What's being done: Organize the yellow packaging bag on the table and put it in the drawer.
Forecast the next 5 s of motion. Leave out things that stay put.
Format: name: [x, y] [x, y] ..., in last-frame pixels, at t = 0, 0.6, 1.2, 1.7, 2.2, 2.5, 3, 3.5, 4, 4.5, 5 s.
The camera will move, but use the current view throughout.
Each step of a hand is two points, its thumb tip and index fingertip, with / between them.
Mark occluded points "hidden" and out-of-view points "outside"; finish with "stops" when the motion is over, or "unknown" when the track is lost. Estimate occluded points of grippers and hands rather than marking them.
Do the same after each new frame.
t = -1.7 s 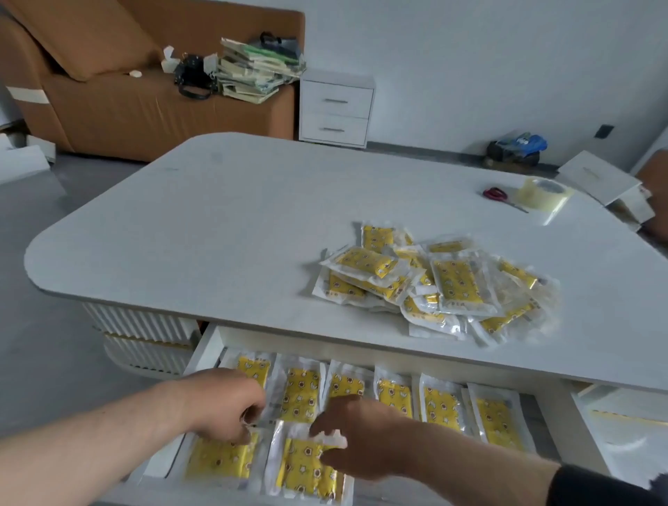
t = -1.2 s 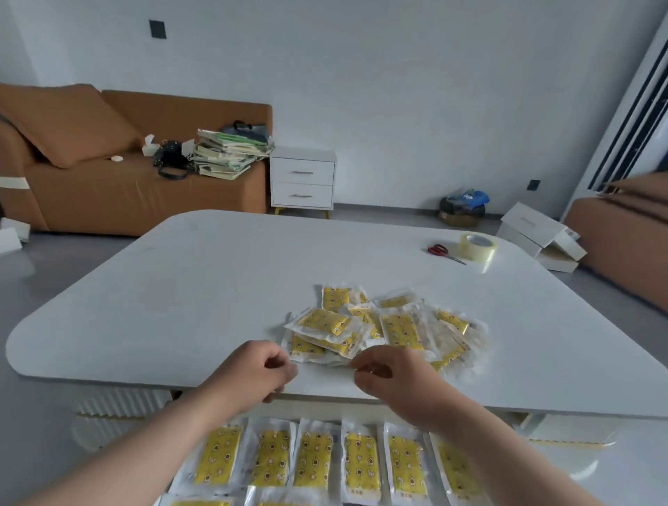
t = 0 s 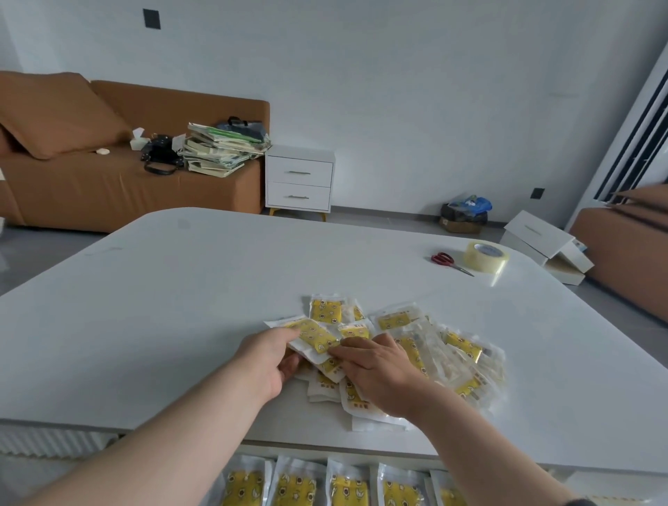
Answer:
bunch of yellow packets: [311, 336] [299, 335] [301, 344] [297, 342] [293, 341] [290, 342] [288, 342] [288, 342] [285, 337] [285, 340] outside
bunch of yellow packets: [411, 353] [404, 360] [403, 360] [426, 349] [386, 335] [357, 347] [345, 352] [348, 347] [380, 324] [406, 336] [496, 471]
left hand: [302, 333]/[298, 334] [283, 351]/[290, 333] [300, 352]/[291, 342] [289, 355]/[288, 346] [285, 357]/[287, 344] [284, 354]/[284, 342] [280, 355]/[281, 341] [281, 354]/[280, 340] [279, 350]/[279, 338] [278, 357]/[279, 341] outside/[311, 484]
right hand: [344, 354]/[324, 343] [437, 348]/[441, 360] [392, 355]/[431, 347] [420, 348]/[435, 342] [376, 333]/[389, 330] [352, 338]/[369, 338] [341, 343]/[367, 325] [345, 338]/[373, 324] [372, 312]/[385, 314] [410, 333]/[401, 328] [512, 472]/[494, 467]

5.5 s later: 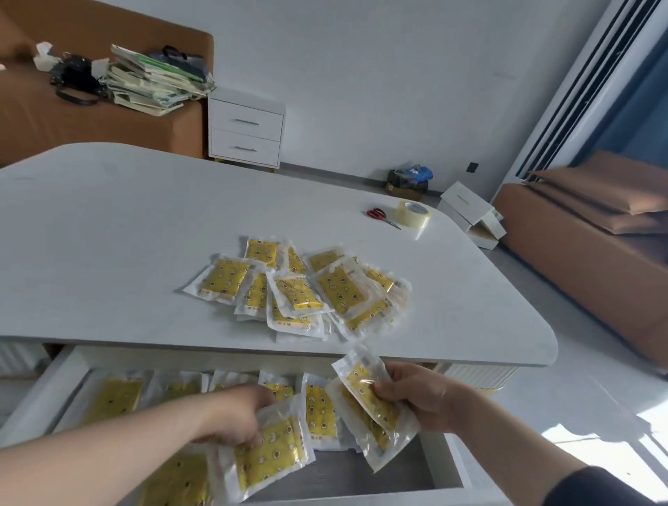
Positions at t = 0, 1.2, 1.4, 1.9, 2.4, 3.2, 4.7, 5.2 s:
bunch of yellow packets: [269, 451] [268, 479] [266, 483] [265, 487] stops
bunch of yellow packets: [372, 404] [351, 439] [348, 456] [345, 478] [343, 480] [342, 482] [343, 484] [346, 487]
left hand: [259, 439]/[278, 404] [254, 445]/[277, 439] [256, 452]/[275, 440] [253, 453]/[272, 448] [255, 449]/[277, 436] [247, 494]/[276, 464] [246, 490]/[273, 455] [271, 389]/[277, 377]
right hand: [368, 392]/[356, 389] [353, 437]/[347, 426] [347, 451]/[339, 435] [339, 472]/[334, 453] [329, 449]/[326, 438] [336, 470]/[327, 454] [348, 490]/[329, 455] [347, 369]/[339, 364]

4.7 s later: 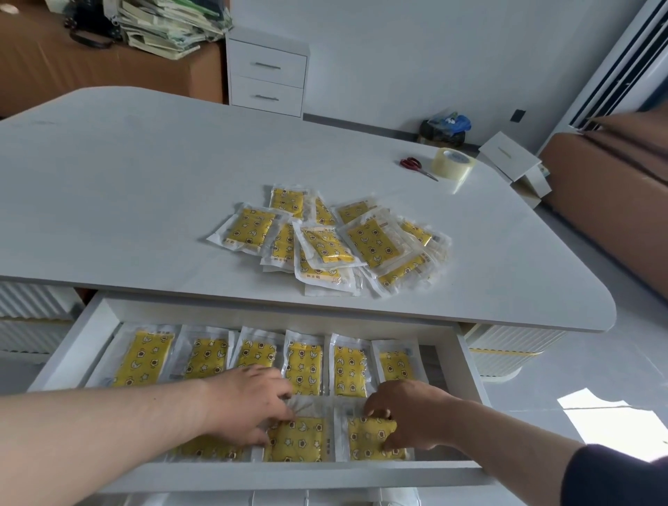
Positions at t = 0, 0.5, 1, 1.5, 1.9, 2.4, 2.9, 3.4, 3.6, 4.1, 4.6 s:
bunch of yellow packets: [295, 437] [291, 424] stops
bunch of yellow packets: [249, 226] [249, 226] [249, 226] [252, 226] [252, 231] [240, 230] [301, 233] [327, 244] [330, 244] [325, 224] [276, 200]
bunch of yellow packets: [373, 241] [373, 241] [373, 241] [373, 241] [373, 241] [373, 241] [369, 247] [375, 252] [379, 251] [398, 245] [425, 250]
left hand: [276, 435]/[302, 404] [301, 342]/[306, 331] [255, 254]/[260, 261] [245, 220]/[217, 229] [258, 235]/[228, 229] [243, 243]/[228, 233] [306, 243]/[295, 229] [324, 248]/[308, 237] [328, 249]/[312, 236] [328, 235]/[310, 215] [289, 214]/[292, 200]
right hand: [377, 442]/[358, 408] [380, 325]/[372, 320] [368, 286]/[362, 282] [362, 256]/[355, 252] [358, 250]/[352, 245] [370, 250]/[362, 246] [390, 239]/[400, 230] [383, 256]/[406, 241] [384, 257]/[402, 251] [407, 256]/[409, 240] [437, 264]/[436, 255]

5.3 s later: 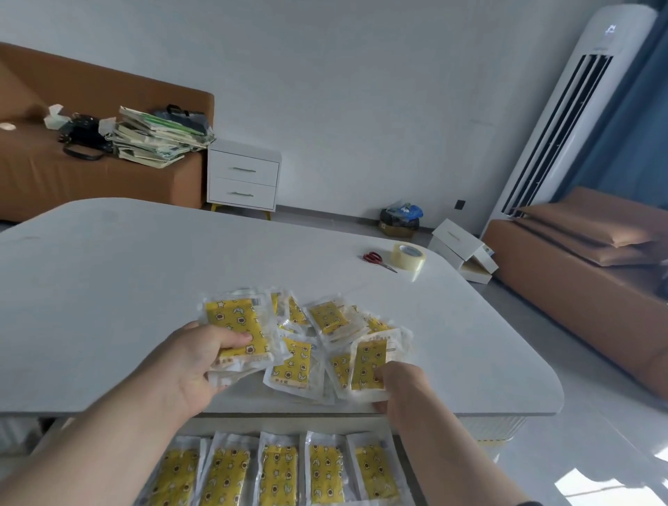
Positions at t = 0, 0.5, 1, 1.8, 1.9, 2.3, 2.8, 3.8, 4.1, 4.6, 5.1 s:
bunch of yellow packets: [237, 328] [229, 321] [216, 323] [190, 334] [184, 339] [159, 363] outside outside outside stops
bunch of yellow packets: [369, 363] [375, 350] [371, 356] [372, 365] [387, 360] [354, 367] [270, 488] outside outside outside outside
left hand: [255, 345]/[251, 326] [247, 338]/[248, 317] [232, 338]/[232, 316] [205, 342]/[209, 330] [197, 346]/[201, 335] [172, 376]/[178, 351] outside/[80, 485] outside/[93, 504] outside outside outside
right hand: [377, 381]/[377, 377] [382, 368]/[380, 360] [389, 372]/[393, 354] [387, 371]/[384, 372] [399, 370]/[398, 375] [368, 372]/[362, 358] [278, 455]/[267, 458] outside outside outside outside

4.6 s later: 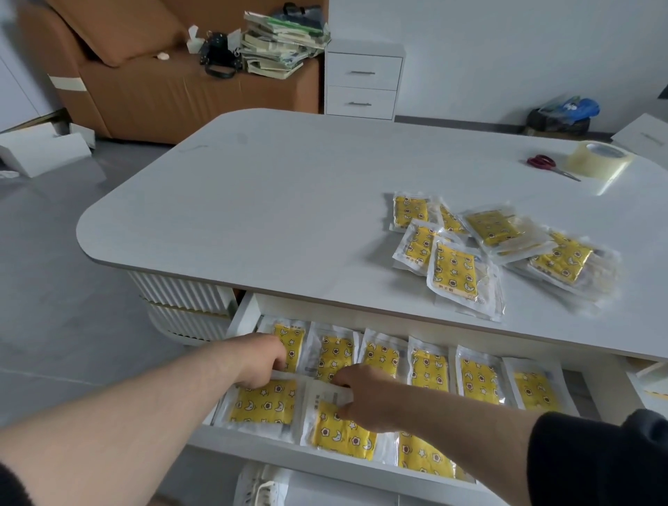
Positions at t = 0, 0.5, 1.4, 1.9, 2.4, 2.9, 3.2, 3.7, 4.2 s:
bunch of yellow packets: [343, 428] [341, 427] [341, 434] [341, 435] [342, 435] [343, 436] [344, 436] [351, 440] hidden
left hand: [259, 368]/[284, 367] [263, 378]/[284, 375] [279, 417]/[286, 398] [274, 413]/[285, 397] [273, 416]/[291, 382] [274, 415]/[298, 377] [274, 413]/[295, 377] [337, 345]/[337, 350] [426, 237]/[412, 236]
right hand: [336, 406]/[330, 398] [332, 407]/[331, 383] [339, 424]/[329, 391] [342, 419]/[331, 394] [350, 430]/[343, 377] [346, 422]/[335, 369] [344, 425]/[328, 378] [389, 374]/[378, 358] [538, 279]/[535, 269]

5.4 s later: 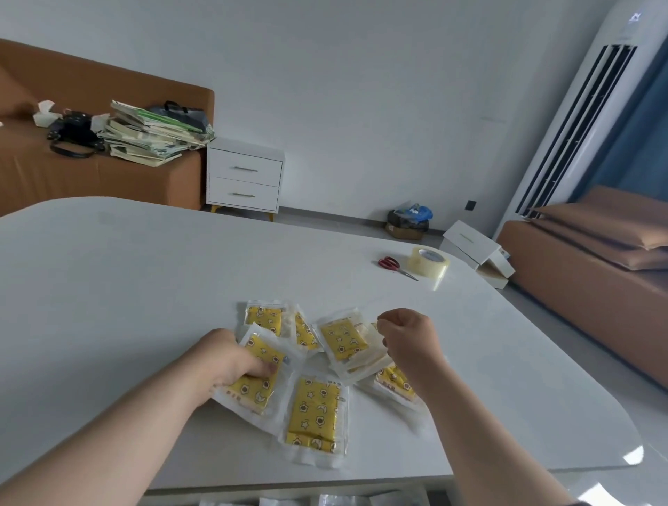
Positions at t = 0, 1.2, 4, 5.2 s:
bunch of yellow packets: [257, 372] [240, 357] outside outside
bunch of yellow packets: [344, 339] [354, 333] outside outside
left hand: [278, 374]/[259, 367] [262, 352]/[255, 348] outside outside
right hand: [384, 325]/[375, 327] [357, 330]/[371, 327] outside outside

